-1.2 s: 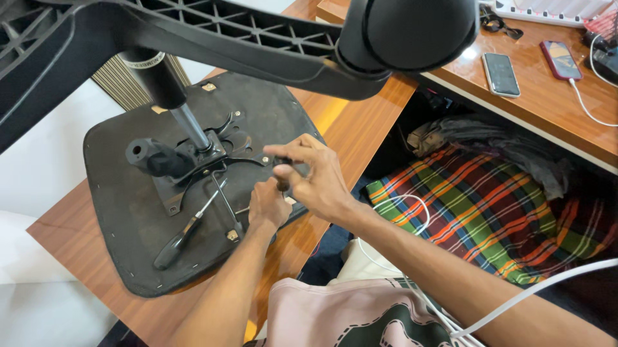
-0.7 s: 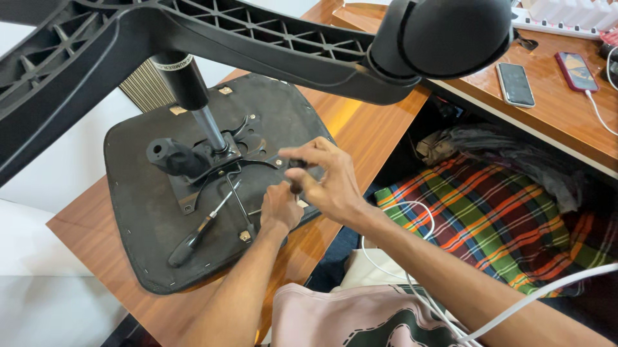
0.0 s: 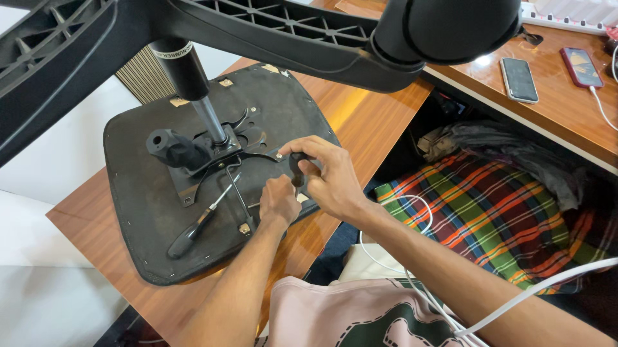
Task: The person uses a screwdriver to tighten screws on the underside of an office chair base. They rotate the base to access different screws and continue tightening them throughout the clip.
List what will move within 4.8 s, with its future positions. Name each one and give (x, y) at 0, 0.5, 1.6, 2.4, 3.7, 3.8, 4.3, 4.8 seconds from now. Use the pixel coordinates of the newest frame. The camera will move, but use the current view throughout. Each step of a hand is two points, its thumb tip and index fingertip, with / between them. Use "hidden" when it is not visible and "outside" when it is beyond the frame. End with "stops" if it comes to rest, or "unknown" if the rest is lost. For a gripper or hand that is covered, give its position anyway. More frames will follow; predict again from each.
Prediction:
black-handled screwdriver: (297, 169) (297, 167) (300, 166) (304, 166) (310, 160) (307, 161) (301, 176) (298, 182)
left hand: (291, 200)/(292, 194) (290, 199)/(294, 191) (295, 195)/(295, 191) (303, 192)/(300, 191) (307, 194)/(296, 189) (306, 194)/(296, 191) (303, 198)/(296, 195) (300, 197)/(294, 197)
right hand: (309, 169)/(283, 152) (311, 168)/(284, 147) (310, 164)/(290, 147) (301, 155)/(294, 141) (319, 166)/(303, 121) (309, 164)/(295, 132) (300, 165)/(310, 154) (293, 171)/(306, 160)

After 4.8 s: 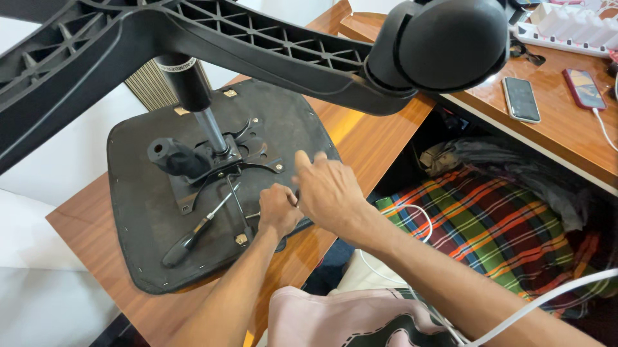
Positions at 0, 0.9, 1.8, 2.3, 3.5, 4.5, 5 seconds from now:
right hand: (293, 181)/(306, 170) (290, 176)/(305, 172) (301, 196)/(288, 179) (298, 184)/(310, 176) (292, 188)/(309, 179) (301, 191)/(291, 175) (303, 191)/(291, 182)

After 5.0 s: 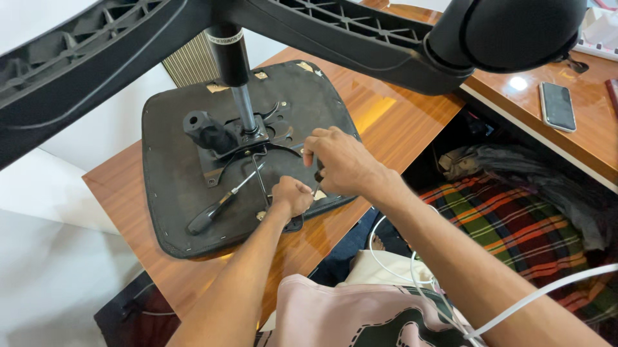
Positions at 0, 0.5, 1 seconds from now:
left hand: (310, 196)/(309, 195) (310, 195)/(306, 189) (313, 208)/(313, 187)
right hand: (326, 172)/(315, 162) (331, 172)/(335, 164) (327, 160)/(343, 159)

